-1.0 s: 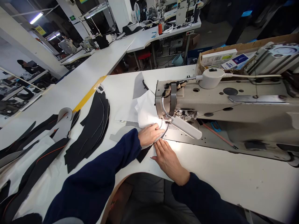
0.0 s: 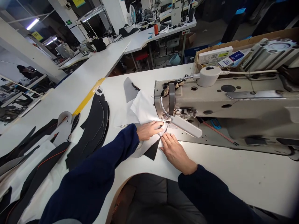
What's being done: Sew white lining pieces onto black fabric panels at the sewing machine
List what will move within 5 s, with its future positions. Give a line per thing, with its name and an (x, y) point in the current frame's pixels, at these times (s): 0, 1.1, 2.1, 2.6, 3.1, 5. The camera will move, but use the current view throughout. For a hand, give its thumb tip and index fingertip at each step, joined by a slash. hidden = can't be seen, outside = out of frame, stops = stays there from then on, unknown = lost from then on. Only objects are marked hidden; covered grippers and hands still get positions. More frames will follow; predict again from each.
white-lined grey and black fabric assembly: (145, 114) (143, 114) (142, 109) (142, 107) (142, 106) hidden
curved black fabric panel: (92, 129) (92, 129) (92, 129) (92, 129) (92, 129) (87, 119)
left hand: (153, 132)/(163, 131) (162, 130)/(165, 131) (162, 120)/(164, 120) (161, 117)/(165, 115) (164, 117)/(163, 115) (81, 135)/(86, 134)
right hand: (160, 146)/(161, 136) (156, 154)/(157, 142) (158, 141)/(158, 133) (160, 140)/(159, 133) (171, 143)/(167, 139) unknown

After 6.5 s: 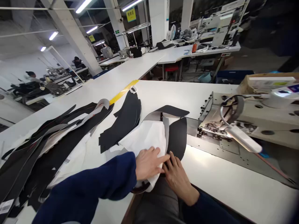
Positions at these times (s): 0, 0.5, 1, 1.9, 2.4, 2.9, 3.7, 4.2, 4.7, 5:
grey and black panel with white lining: (147, 140) (150, 152) (161, 156) (170, 158) (169, 158) (165, 150) (169, 135) (171, 137) (172, 134) (175, 133)
curved black fabric panel: (178, 138) (179, 143) (180, 166) (187, 170) (186, 170) (188, 167) (192, 161) (190, 159) (193, 156) (197, 157)
left hand: (165, 171)/(168, 156) (168, 133)/(168, 127) (185, 143)/(185, 136) (196, 143)/(194, 138) (197, 142)/(196, 138) (193, 176)/(195, 158) (198, 149)/(198, 140) (193, 152)/(194, 145) (194, 145)/(196, 141) (196, 142)/(197, 139)
right hand: (163, 173)/(161, 160) (168, 175)/(168, 156) (167, 182)/(165, 177) (172, 179)/(170, 172) (173, 181)/(169, 172) (172, 198)/(162, 188) (184, 175)/(181, 164) (176, 184)/(175, 175) (184, 177)/(179, 166) (189, 165)/(182, 163)

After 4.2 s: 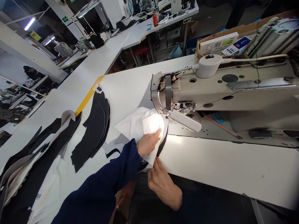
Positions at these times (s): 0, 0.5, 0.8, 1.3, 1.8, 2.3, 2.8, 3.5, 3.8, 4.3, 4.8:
grey and black panel with white lining: (145, 128) (145, 124) (146, 123) (146, 130) (147, 126) (146, 118) (143, 112) (144, 111) (143, 110) (142, 108) (141, 107)
curved black fabric panel: (162, 144) (163, 141) (161, 144) hidden hidden hidden (164, 135) (156, 141) (152, 144) (146, 149) (151, 149)
left hand: (159, 139)/(161, 130) (160, 131)/(163, 125) (161, 127)/(164, 123) (156, 135)/(161, 129) (162, 147)/(165, 138) (164, 136)/(166, 127) (163, 124)/(164, 119) (163, 131)/(166, 127) (166, 127)/(166, 125) (158, 128)/(163, 126) (159, 126)/(164, 126)
right hand: (150, 175)/(148, 166) (154, 166)/(149, 157) (150, 157)/(144, 157) (147, 170)/(143, 174) (150, 180)/(144, 168) (142, 174)/(145, 157) (149, 166)/(151, 148) (143, 162)/(148, 146) (145, 159)/(150, 145) (152, 155)/(155, 140) (155, 150)/(157, 138)

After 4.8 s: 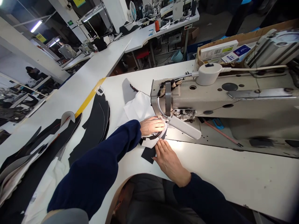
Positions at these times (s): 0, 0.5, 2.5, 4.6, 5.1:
grey and black panel with white lining: (141, 111) (140, 113) (140, 109) (98, 154) hidden
right hand: (153, 155)/(156, 143) (157, 151)/(161, 139) (154, 145)/(155, 136) (102, 179)/(103, 163) unknown

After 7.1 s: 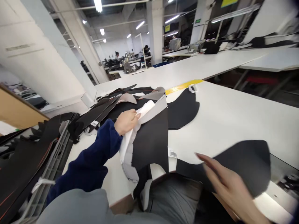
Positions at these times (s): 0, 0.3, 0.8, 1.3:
grey and black panel with white lining: (147, 137) (217, 163) (191, 164) hidden
curved black fabric panel: (238, 165) (259, 182) (259, 182) (240, 183)
left hand: (140, 115)/(137, 122) (178, 130)/(172, 132) (181, 125)/(182, 126) unknown
right hand: (205, 167)/(199, 156) (169, 138)/(170, 142) (193, 151)/(188, 146) (230, 182)/(226, 170)

